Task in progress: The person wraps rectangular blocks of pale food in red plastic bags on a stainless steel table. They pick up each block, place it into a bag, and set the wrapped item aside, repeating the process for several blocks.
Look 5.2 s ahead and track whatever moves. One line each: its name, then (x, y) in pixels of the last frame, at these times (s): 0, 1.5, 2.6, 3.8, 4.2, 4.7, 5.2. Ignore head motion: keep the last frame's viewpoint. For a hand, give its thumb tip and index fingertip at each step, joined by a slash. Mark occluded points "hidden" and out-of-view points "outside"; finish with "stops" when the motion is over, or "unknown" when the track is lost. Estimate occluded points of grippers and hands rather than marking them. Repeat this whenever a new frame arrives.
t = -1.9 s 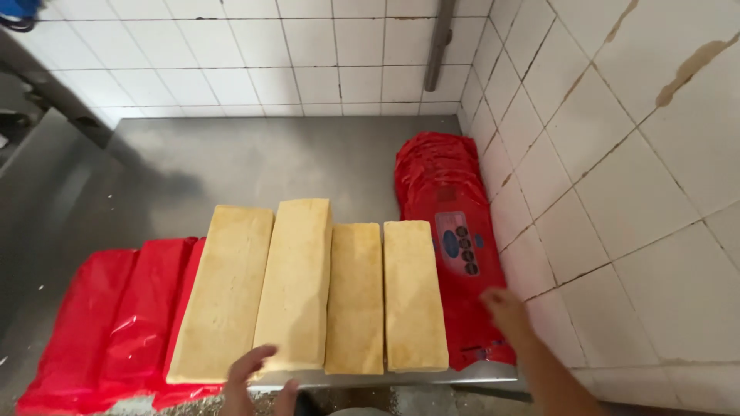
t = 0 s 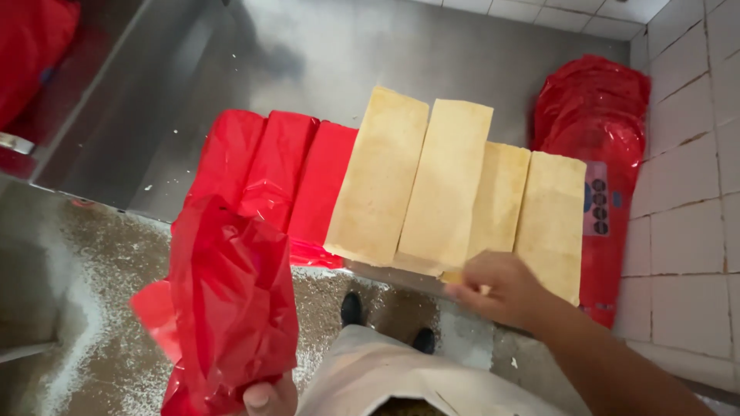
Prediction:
pale cheese block: (445, 185) (445, 185) (534, 285) (565, 211) (549, 205) (543, 205) (530, 217)
red plastic bag: hidden (243, 192) (441, 170) (490, 106) (586, 118) (604, 149) (583, 188)
right hand: (446, 291)/(469, 297) (405, 228)/(433, 185) (619, 266)/(573, 230) (596, 156)/(605, 86) (614, 153)/(652, 128) (578, 253)/(581, 224) (562, 265)/(571, 192)

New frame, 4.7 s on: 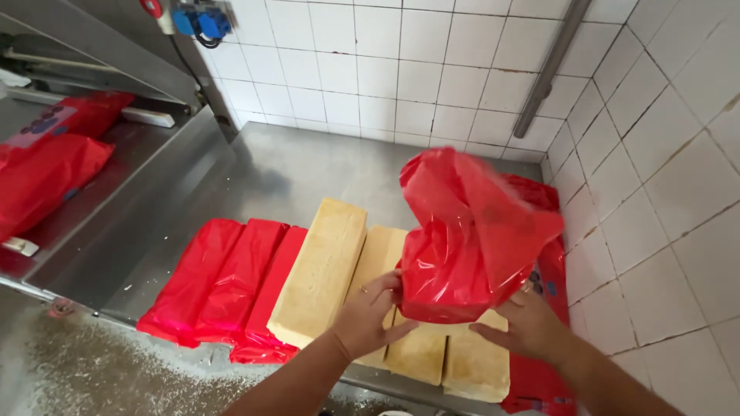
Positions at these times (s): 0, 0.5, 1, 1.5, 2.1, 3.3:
pale cheese block: (449, 287) (441, 299) (451, 286) (291, 266) (270, 286) hidden
red plastic bag: (468, 237) (461, 267) (458, 270) (271, 257) (262, 278) (271, 279)
red plastic bag: (548, 289) (548, 289) (548, 289) (548, 289) (548, 289) (541, 336)
left hand: (419, 321)/(403, 303) (431, 350)/(408, 265) (430, 339)/(418, 269) (220, 284)/(237, 232) (245, 277)/(250, 268) (343, 361)/(340, 335)
right hand: (469, 323)/(466, 297) (461, 337)/(467, 275) (455, 340)/(456, 303) (284, 286)/(271, 288) (238, 313)/(257, 293) (580, 338)/(576, 334)

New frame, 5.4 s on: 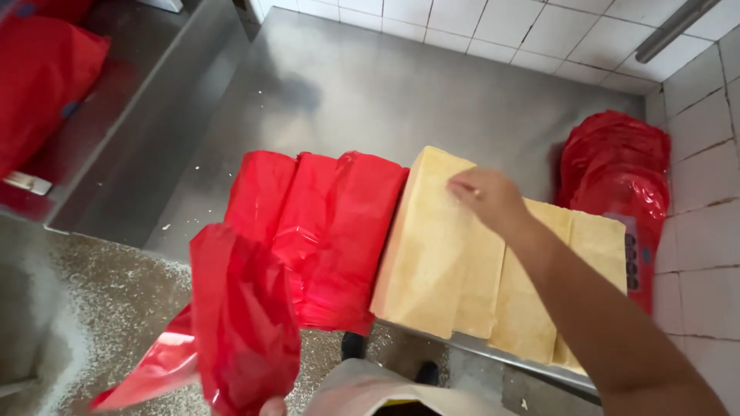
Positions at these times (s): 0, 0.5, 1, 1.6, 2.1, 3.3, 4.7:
pale cheese block: (425, 243) (425, 243) (425, 243) (462, 239) (475, 181) (359, 201) (524, 304)
red plastic bag: hidden (253, 258) (294, 231) (343, 176) (387, 113) (363, 117) (544, 225)
right hand: (454, 185)/(456, 179) (451, 190)/(453, 200) (476, 311)/(488, 320) (559, 237)/(489, 199) (571, 166)/(527, 144) (457, 353)/(458, 363) (541, 358)/(558, 281)

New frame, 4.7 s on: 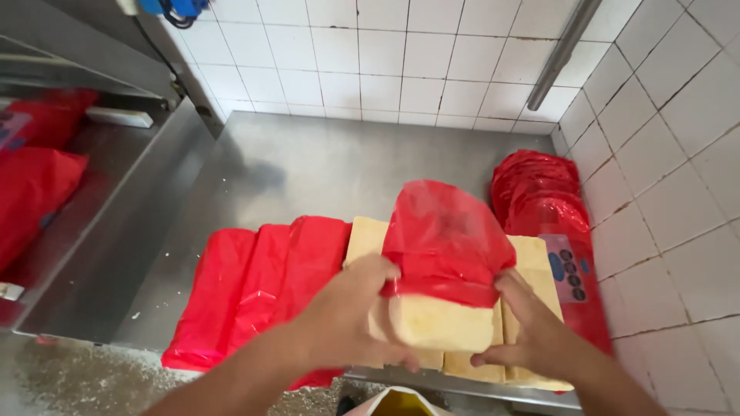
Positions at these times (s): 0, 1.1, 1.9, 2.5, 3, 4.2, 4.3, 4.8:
pale cheese block: (439, 314) (441, 300) (245, 308) hidden hidden hidden hidden hidden
red plastic bag: (445, 245) (459, 284) (237, 304) (248, 286) stops
red plastic bag: (563, 260) (563, 260) (563, 260) (563, 260) (563, 260) (587, 415) (588, 414) outside
left hand: (418, 372)/(399, 284) (384, 330)/(374, 252) (193, 310)/(200, 295) (248, 291)/(228, 257) (329, 328)/(311, 300) outside outside (516, 402)/(530, 403)
right hand: (468, 363)/(472, 291) (466, 401)/(454, 373) (228, 310)/(225, 312) (475, 331)/(476, 322) (568, 354)/(569, 338) outside/(620, 412) outside/(633, 406) (643, 391)/(621, 395)

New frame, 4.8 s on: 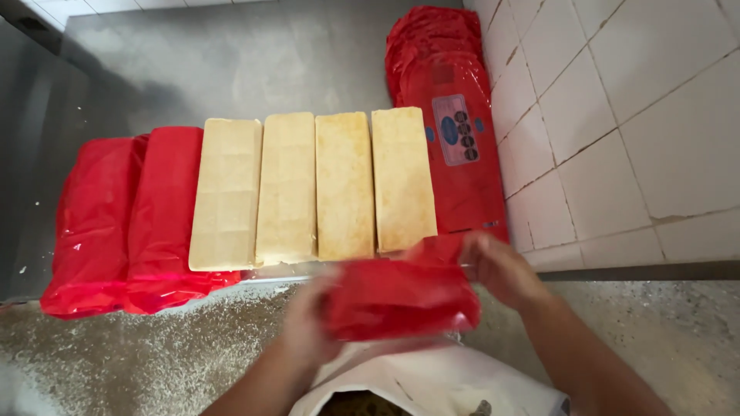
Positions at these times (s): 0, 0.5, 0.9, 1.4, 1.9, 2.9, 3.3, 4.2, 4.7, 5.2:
pale cheese block: (404, 179) (404, 184) (405, 203) (380, 231) (352, 139) (307, 154) (265, 190) (298, 229) (325, 217) (328, 177)
red plastic bag: (399, 295) (212, 287) (307, 244) (318, 215) (164, 127) (172, 115) (193, 128) (306, 131) (319, 124) (334, 118)
left hand: (328, 277)/(347, 275) (252, 355)/(232, 333) (383, 276)/(358, 284) (348, 199)/(370, 181) (332, 106)/(294, 91) (270, 76)/(266, 91) (193, 152)/(184, 141) (290, 207)/(281, 150) (281, 260)/(268, 181) (302, 233)/(269, 225)
right hand: (481, 242)/(464, 249) (452, 227)/(432, 228) (435, 219)/(410, 222) (400, 273)/(414, 187) (380, 140)/(378, 115) (395, 232)/(386, 208) (444, 309)/(421, 301) (330, 115)/(335, 100) (378, 256)/(394, 174) (369, 226)/(380, 212)

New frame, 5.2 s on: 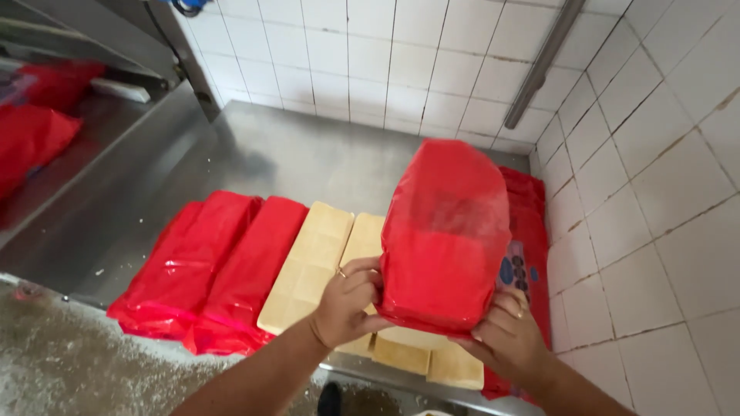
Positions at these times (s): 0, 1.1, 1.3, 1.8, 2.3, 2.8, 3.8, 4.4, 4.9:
pale cheese block: (439, 283) (418, 274) (359, 255) (100, 264) (135, 232) hidden hidden hidden hidden
red plastic bag: (443, 237) (432, 255) (377, 242) (128, 274) (155, 244) stops
red plastic bag: (520, 266) (520, 266) (520, 266) (520, 266) (520, 266) (510, 279) (474, 365) (471, 407) (345, 346)
left hand: (403, 322)/(374, 306) (390, 321)/(389, 247) (322, 285)/(329, 234) (68, 262)/(87, 250) (122, 231)/(138, 223) (209, 276)/(193, 242) (406, 380)/(411, 349) (424, 410)/(421, 396) (295, 365)/(324, 359)
right hand: (453, 336)/(466, 327) (413, 323)/(420, 289) (373, 307)/(376, 279) (116, 280)/(117, 289) (204, 295)/(205, 293) (510, 328)/(513, 327) (453, 363)/(455, 357) (502, 413)/(516, 397) (457, 362)/(448, 342)

